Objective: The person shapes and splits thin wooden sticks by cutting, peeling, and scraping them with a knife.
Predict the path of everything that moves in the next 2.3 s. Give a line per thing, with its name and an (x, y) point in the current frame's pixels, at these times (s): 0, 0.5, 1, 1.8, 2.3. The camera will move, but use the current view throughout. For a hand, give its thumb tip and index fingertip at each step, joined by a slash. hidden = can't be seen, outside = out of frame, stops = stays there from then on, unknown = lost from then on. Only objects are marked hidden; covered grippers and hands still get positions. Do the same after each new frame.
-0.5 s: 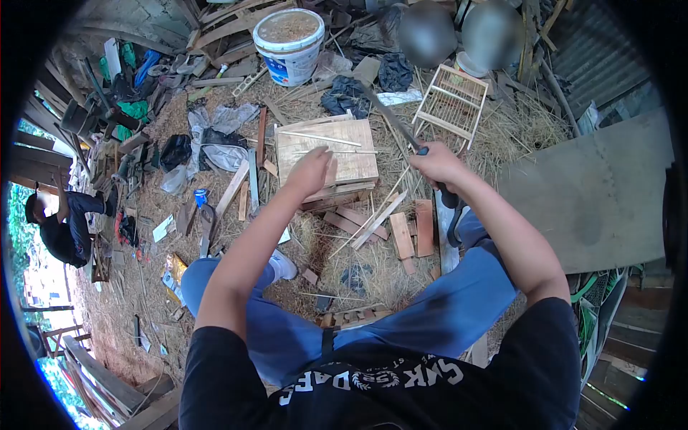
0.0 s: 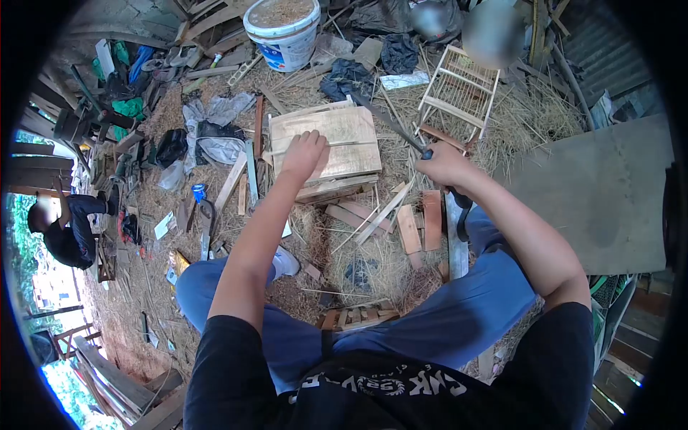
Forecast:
machete with black handle: (409, 139) (400, 131) (401, 126) (382, 97) (330, 115)
thin pale wooden stick: (318, 144) (294, 116) (308, 109) (360, 180) (290, 209)
left hand: (322, 148)/(320, 144) (298, 117)/(302, 110) (314, 110)/(313, 109) (365, 179)/(375, 184) (295, 188)/(305, 194)
right hand: (416, 165)/(428, 173) (410, 158)/(417, 163) (408, 152)/(416, 155) (391, 134)/(397, 143) (391, 167)/(416, 163)

